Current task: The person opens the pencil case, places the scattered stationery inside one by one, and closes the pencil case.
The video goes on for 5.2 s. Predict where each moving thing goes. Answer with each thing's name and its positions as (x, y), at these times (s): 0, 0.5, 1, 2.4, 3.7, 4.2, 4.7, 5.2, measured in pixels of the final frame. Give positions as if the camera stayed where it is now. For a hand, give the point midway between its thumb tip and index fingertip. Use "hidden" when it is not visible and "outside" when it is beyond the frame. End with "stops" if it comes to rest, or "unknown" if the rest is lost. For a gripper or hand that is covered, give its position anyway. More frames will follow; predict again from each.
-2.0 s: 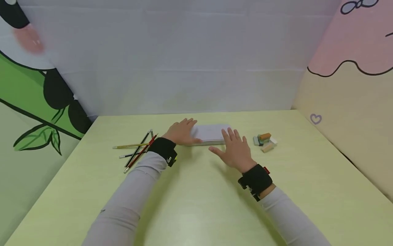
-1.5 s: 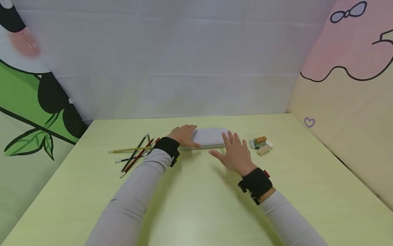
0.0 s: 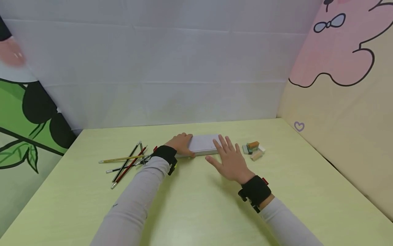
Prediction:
white plastic pencil case: (198, 144) (198, 143) (195, 135) (193, 125) (199, 132) stops
left hand: (188, 144) (188, 144) (183, 137) (183, 131) (190, 141) (192, 145) (192, 144) (188, 145)

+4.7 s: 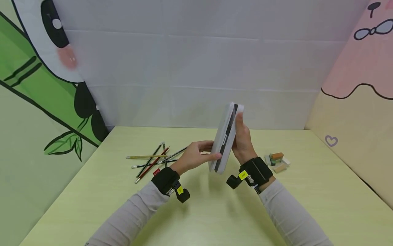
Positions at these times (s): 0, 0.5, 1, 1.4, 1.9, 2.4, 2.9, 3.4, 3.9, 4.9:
white plastic pencil case: (226, 138) (225, 139) (223, 140) (221, 140) (220, 139) (218, 138) (218, 139) (217, 141) (214, 142) (211, 148)
left hand: (214, 149) (210, 148) (204, 149) (201, 148) (197, 144) (193, 140) (191, 138) (188, 137) (184, 137) (182, 139)
right hand: (227, 116) (228, 117) (229, 116) (230, 116) (234, 115) (236, 115) (238, 116) (239, 118) (238, 119) (235, 124)

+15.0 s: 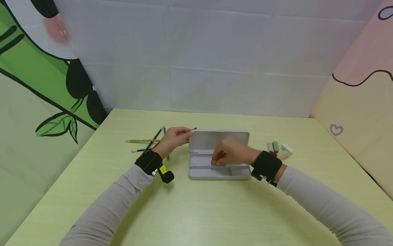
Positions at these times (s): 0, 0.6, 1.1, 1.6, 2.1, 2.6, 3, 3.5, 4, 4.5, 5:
orange-brown eraser: (217, 161) (208, 165) (199, 170) (194, 170) (193, 169) (193, 170) (195, 173) stops
green eraser: (276, 147) (276, 147) (276, 147) (276, 147) (276, 147) (276, 147) (276, 147) (276, 147) (276, 147) (275, 151) (275, 156)
right hand: (209, 163) (200, 168) (191, 172) (186, 172) (184, 172) (184, 172) (190, 172) (218, 167) (237, 163) (259, 148) (269, 149)

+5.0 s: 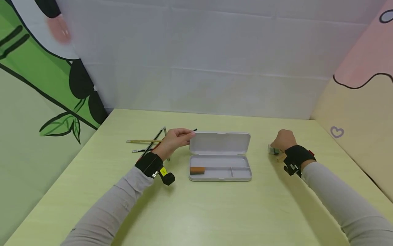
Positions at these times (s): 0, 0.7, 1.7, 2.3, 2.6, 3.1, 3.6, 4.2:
green eraser: (276, 150) (278, 148) (258, 152) (239, 156) (231, 160) (219, 167) (214, 169) (212, 170)
right hand: (270, 145) (273, 143) (249, 151) (232, 156) (223, 160) (212, 167) (206, 169) (203, 169)

